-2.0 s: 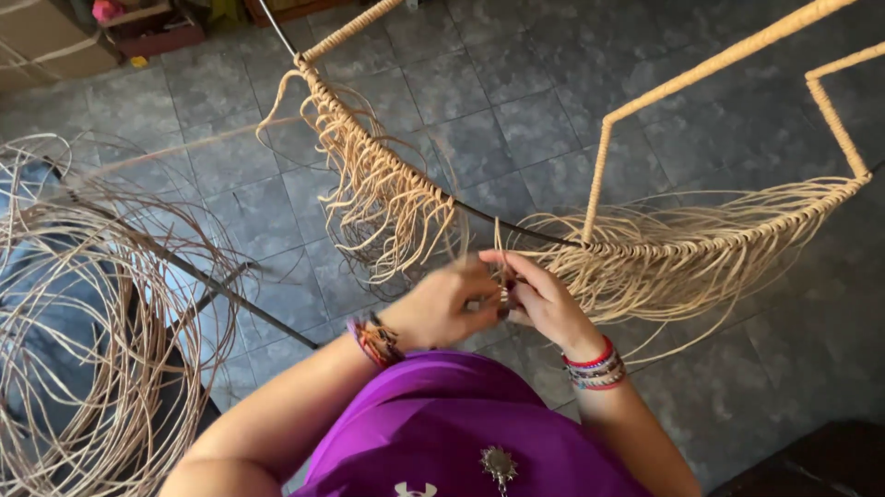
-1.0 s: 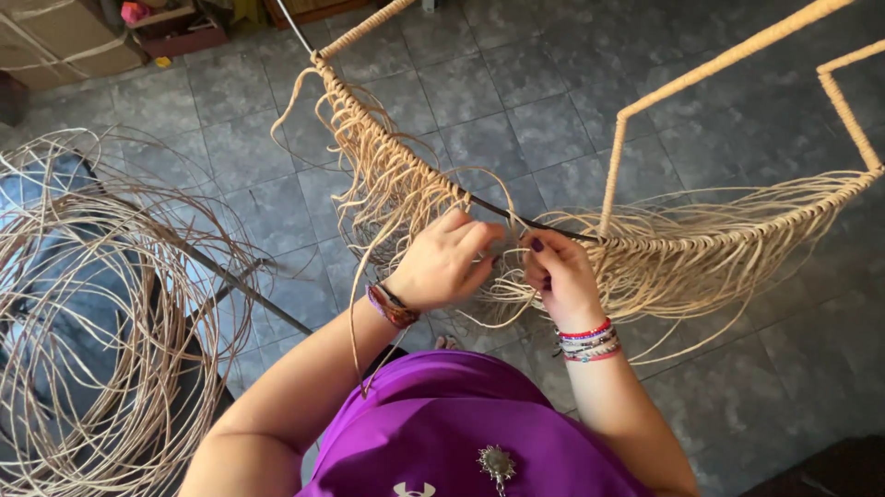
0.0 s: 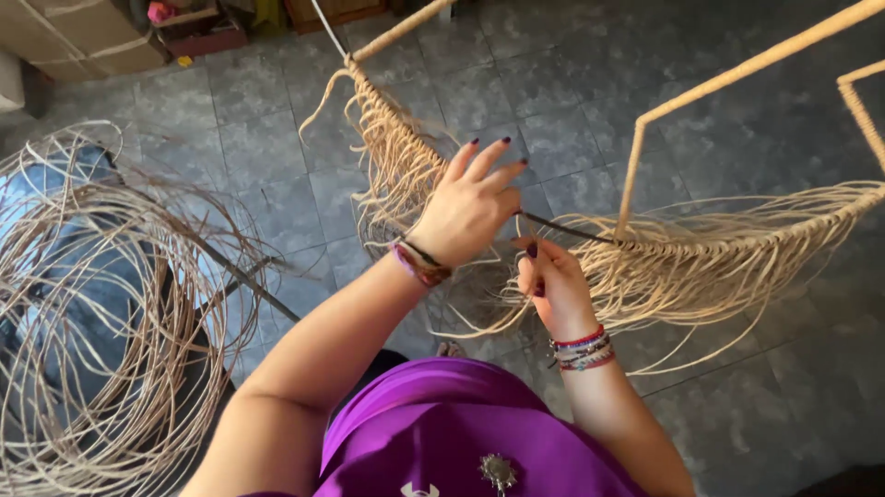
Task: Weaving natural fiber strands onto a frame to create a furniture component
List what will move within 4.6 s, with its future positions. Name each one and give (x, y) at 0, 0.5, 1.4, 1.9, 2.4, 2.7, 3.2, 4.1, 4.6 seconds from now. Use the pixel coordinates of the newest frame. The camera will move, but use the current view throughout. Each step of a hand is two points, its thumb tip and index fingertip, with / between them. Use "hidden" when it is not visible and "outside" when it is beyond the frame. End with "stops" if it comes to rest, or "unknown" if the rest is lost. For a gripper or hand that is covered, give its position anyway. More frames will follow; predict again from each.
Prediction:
tan fiber strand: (517, 232) (513, 235) (517, 231) (506, 236) (502, 237) (501, 225) (495, 215) (478, 251) (464, 237)
left hand: (516, 208)/(513, 199) (497, 214)/(509, 208) (473, 223)/(496, 205) (498, 239)/(517, 212) (499, 148)/(488, 183) (494, 126)/(482, 163) (479, 106)/(470, 146) (466, 274)/(445, 304) (463, 253)/(462, 247)
right hand: (530, 246)/(512, 241) (529, 255)/(516, 246) (526, 259)/(508, 247) (522, 254)/(502, 244) (512, 259)/(514, 252) (513, 261)/(496, 247) (510, 266)/(488, 257) (506, 243)/(510, 247) (473, 208)/(505, 230)

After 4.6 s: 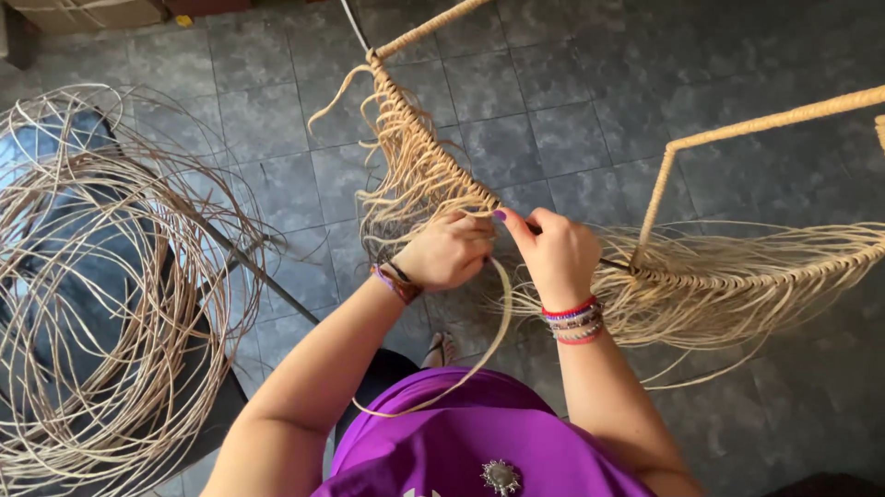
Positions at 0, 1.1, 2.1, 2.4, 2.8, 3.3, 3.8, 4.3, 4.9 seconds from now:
tan fiber strand: hidden hidden hidden (151, 295) (31, 342) outside outside outside outside
left hand: (487, 258)/(486, 251) (205, 352)/(214, 330) (145, 370)/(166, 363) (132, 364)/(171, 352) outside outside outside outside outside
right hand: (503, 214)/(533, 238) (251, 365)/(222, 350) (184, 295)/(153, 275) (156, 291)/(146, 280) (104, 357)/(89, 350) (28, 380)/outside (34, 405)/(26, 408) (43, 425)/(51, 426) (34, 443)/(51, 453)

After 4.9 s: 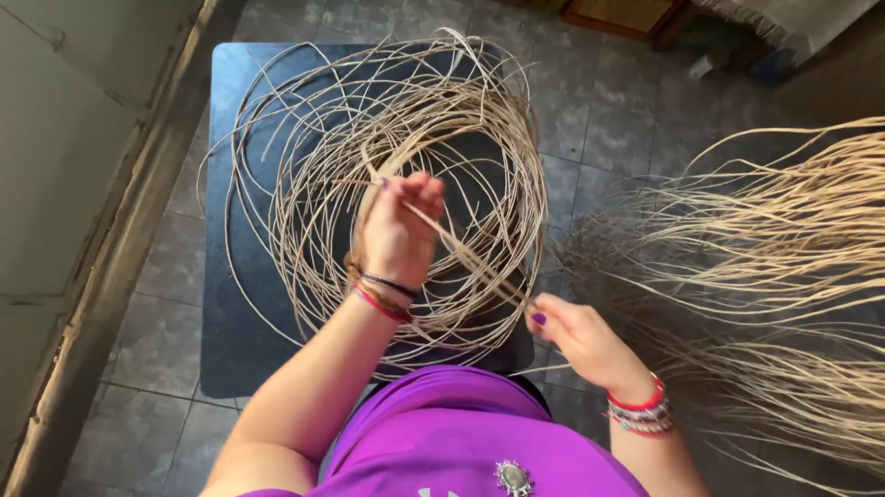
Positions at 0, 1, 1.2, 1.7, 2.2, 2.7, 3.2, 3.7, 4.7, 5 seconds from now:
tan fiber strand: (456, 248) (468, 225) (489, 251) (514, 259) (588, 325) (664, 363) (766, 451) outside (880, 425) (880, 386)
left hand: (391, 182)/(407, 192) (513, 254)/(521, 265) (444, 202)/(474, 210) (465, 208)/(492, 205) (563, 266)/(583, 270) (654, 288)/(670, 300) (739, 375)/(801, 322) (768, 398)/(758, 393) (833, 411)/(860, 389) (815, 375)/(865, 337)
right hand: (539, 316)/(533, 328) (550, 293)/(527, 298) (587, 318)/(569, 322) (583, 328)/(563, 336) (617, 346)/(593, 350) (685, 421)/(677, 409) outside outside outside outside

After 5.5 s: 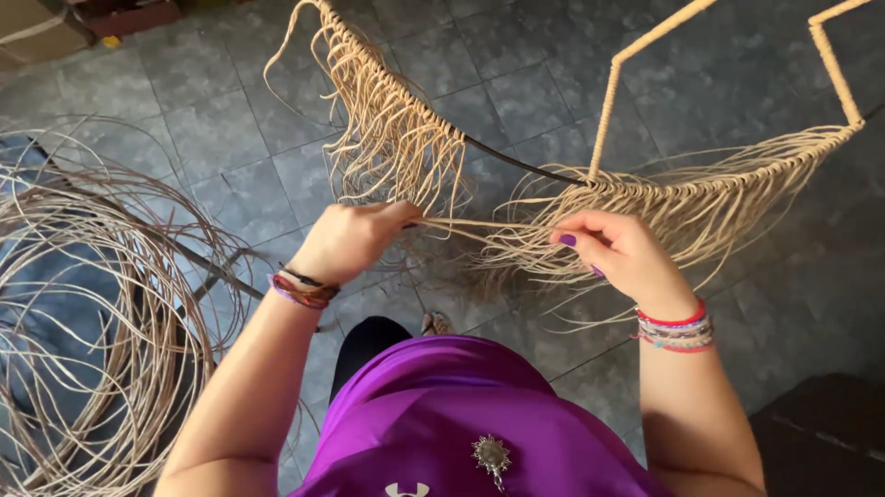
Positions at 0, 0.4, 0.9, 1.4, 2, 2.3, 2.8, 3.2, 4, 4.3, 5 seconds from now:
tan fiber strand: (463, 226) (470, 224) (456, 208) (481, 110) (509, 192) (514, 192) (520, 190) (506, 180) (506, 191) stops
left hand: (401, 222)/(413, 220) (404, 200)/(409, 199) (413, 204)/(419, 192) (480, 256)/(490, 236) (510, 241)/(511, 266) (511, 234)/(514, 235) (504, 126)/(516, 115) (516, 204)/(520, 194) (392, 133)/(382, 139) (473, 162)/(488, 152) (487, 187)/(502, 153)
right hand: (567, 239)/(551, 235) (553, 253)/(552, 267) (561, 231)/(554, 235) (589, 148)/(580, 124) (522, 218)/(505, 215) (513, 237)/(500, 225) (536, 202)/(528, 197) (524, 205)/(515, 203) (522, 209)/(513, 203) (517, 213)/(503, 207) (518, 214)/(500, 205)

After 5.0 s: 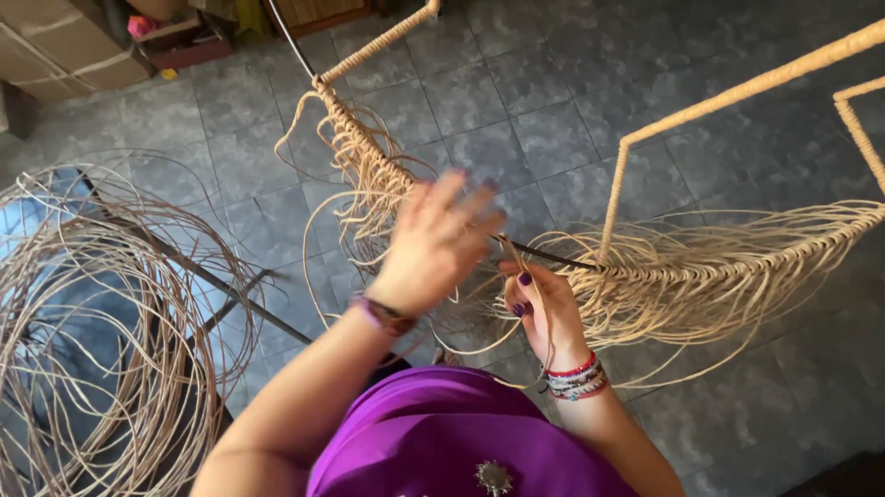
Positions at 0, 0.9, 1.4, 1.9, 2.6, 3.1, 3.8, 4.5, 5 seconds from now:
tan fiber strand: (506, 248) (499, 266) (498, 256) (499, 255) (500, 255) (468, 261) (453, 251) (447, 239) hidden
left hand: (488, 246)/(503, 216) (488, 281)/(510, 253) (482, 147)/(479, 195) (473, 129)/(474, 174) (468, 123)/(479, 165) (415, 258)/(423, 304) (441, 288)/(449, 304) (416, 281)/(432, 241) (168, 390)/(197, 359)
right hand: (520, 275)/(503, 263) (514, 273)/(493, 269) (508, 280)/(509, 278) (503, 293)/(491, 275) (506, 297)/(490, 281) (477, 324)/(480, 319) (494, 248)/(512, 257) (496, 247)/(488, 213) (251, 396)/(221, 377)

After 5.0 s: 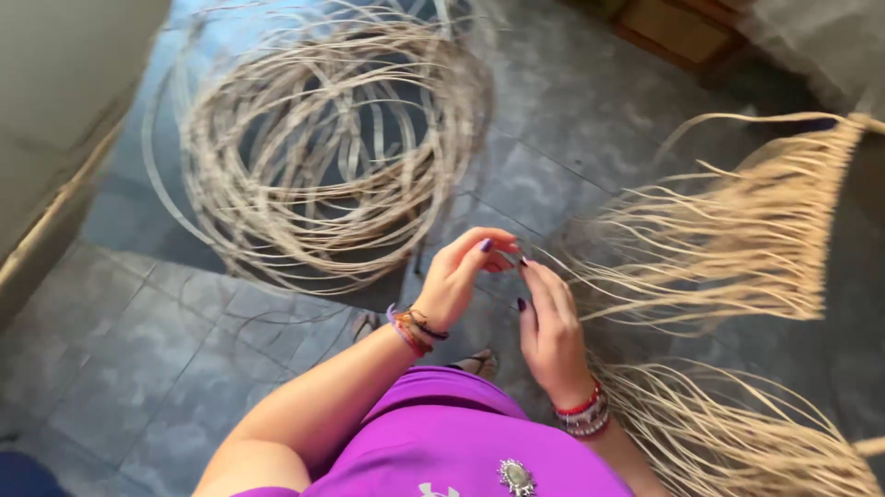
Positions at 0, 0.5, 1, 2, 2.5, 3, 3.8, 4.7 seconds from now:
tan fiber strand: hidden hidden (341, 137) (295, 109) (303, 140) (274, 87) (295, 173) (292, 194)
left hand: (487, 243)/(514, 240) (302, 190)/(327, 183) (302, 170)/(350, 156) (268, 125)/(313, 115) (298, 131)/(332, 143) (274, 99)/(309, 113) (248, 80)/(258, 90) (253, 93)/(251, 100)
right hand: (527, 301)/(522, 269) (374, 224)/(376, 197) (366, 167)/(368, 155) (319, 170)/(316, 179) (336, 203)/(329, 200) (343, 213)/(334, 207) (366, 268)/(359, 257) (359, 301)/(352, 285)

